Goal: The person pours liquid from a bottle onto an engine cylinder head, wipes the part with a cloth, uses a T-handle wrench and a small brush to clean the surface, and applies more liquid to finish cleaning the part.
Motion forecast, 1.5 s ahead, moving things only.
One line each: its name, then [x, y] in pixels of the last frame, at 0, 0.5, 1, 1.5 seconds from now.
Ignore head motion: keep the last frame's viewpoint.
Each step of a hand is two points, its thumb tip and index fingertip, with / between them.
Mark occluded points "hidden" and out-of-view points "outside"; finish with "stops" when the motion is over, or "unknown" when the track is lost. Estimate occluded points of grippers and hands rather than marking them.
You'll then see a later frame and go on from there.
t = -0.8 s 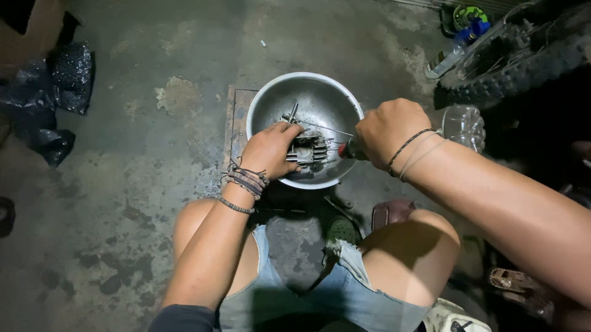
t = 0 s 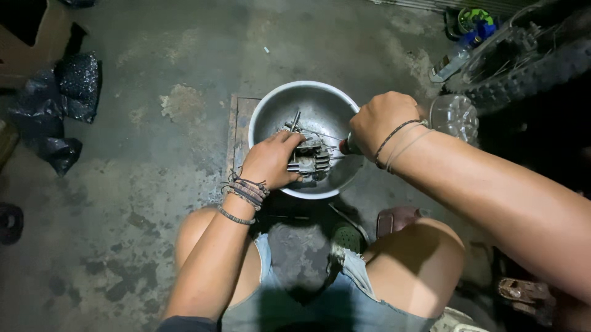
plastic bottle with red cap and green label: [406, 131] [394, 112] [337, 99] [328, 102]
right hand: [371, 138]/[379, 129] [372, 116]/[375, 101] [336, 102]/[341, 66] [332, 112]/[334, 80]

